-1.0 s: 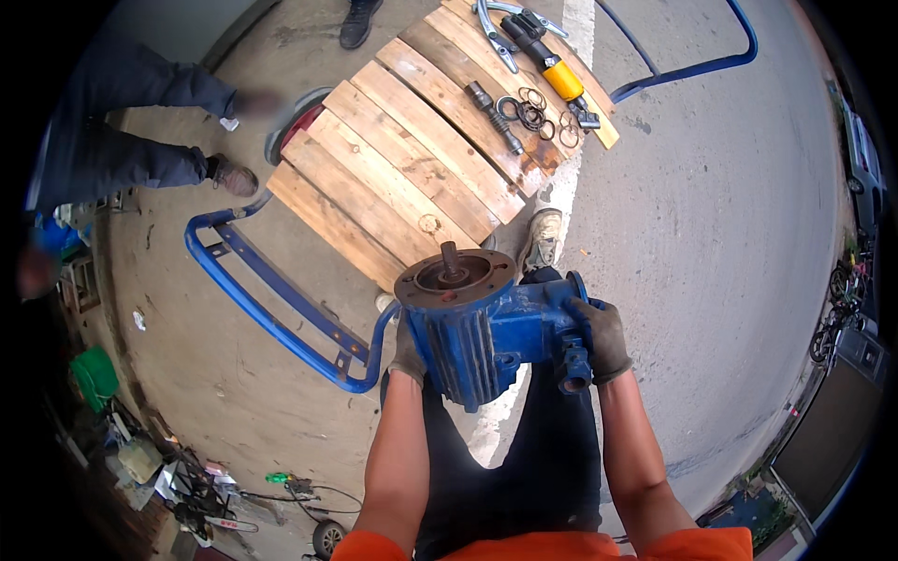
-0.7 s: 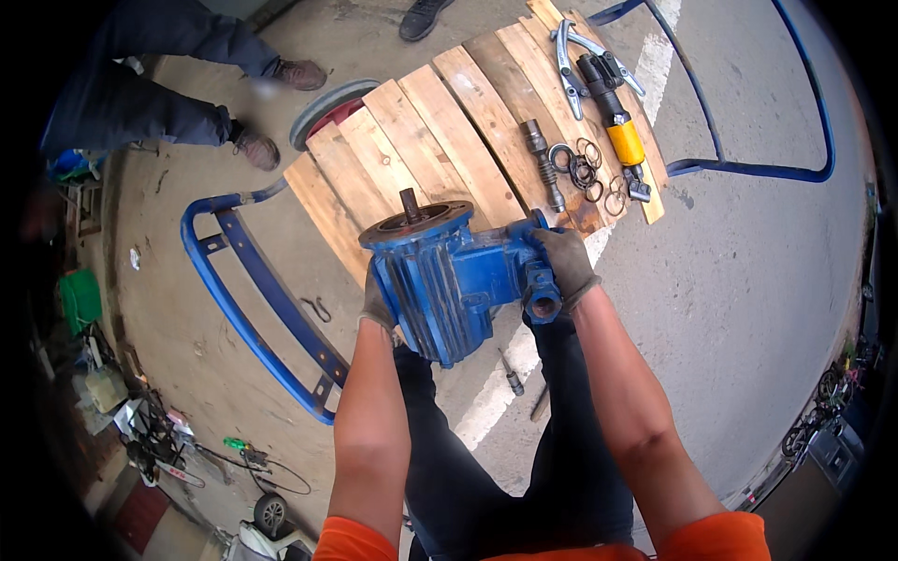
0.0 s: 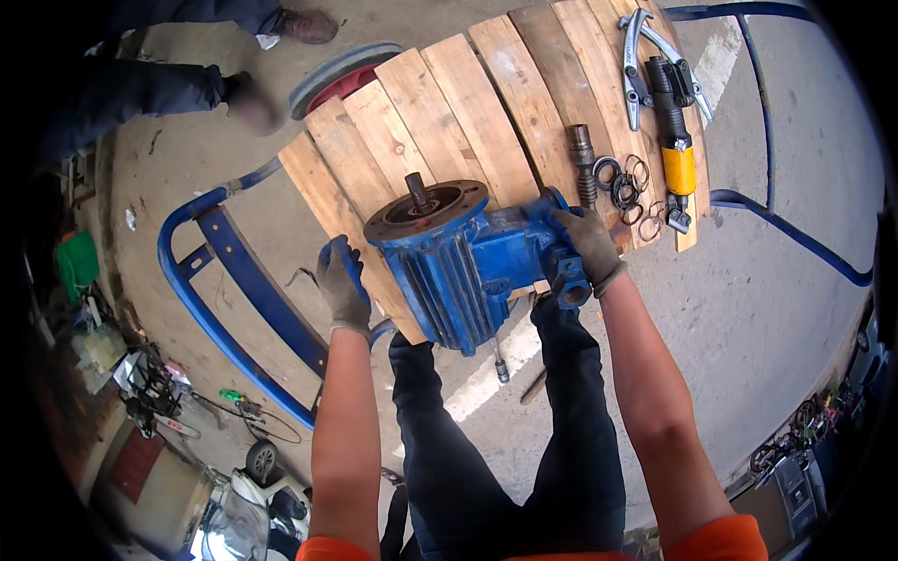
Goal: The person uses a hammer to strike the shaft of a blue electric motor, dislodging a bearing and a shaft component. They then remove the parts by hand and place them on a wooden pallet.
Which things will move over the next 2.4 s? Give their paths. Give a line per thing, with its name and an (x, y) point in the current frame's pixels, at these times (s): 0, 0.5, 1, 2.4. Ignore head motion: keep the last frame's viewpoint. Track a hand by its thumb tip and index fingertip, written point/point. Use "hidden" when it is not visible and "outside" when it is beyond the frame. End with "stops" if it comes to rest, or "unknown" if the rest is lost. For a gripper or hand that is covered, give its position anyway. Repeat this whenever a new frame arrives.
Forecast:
wooden-handled sledge hammer: (535, 386) (535, 386) (535, 386) (552, 365)
steel chisel: (500, 362) (500, 362) (500, 362) (453, 353)
left hand: (346, 239)/(353, 233) (386, 200)/(406, 182) (326, 346)/(328, 318) (453, 374)/(441, 368)
right hand: (556, 222)/(550, 216) (570, 225)/(569, 226) (616, 275)/(613, 271) (526, 389)/(535, 388)

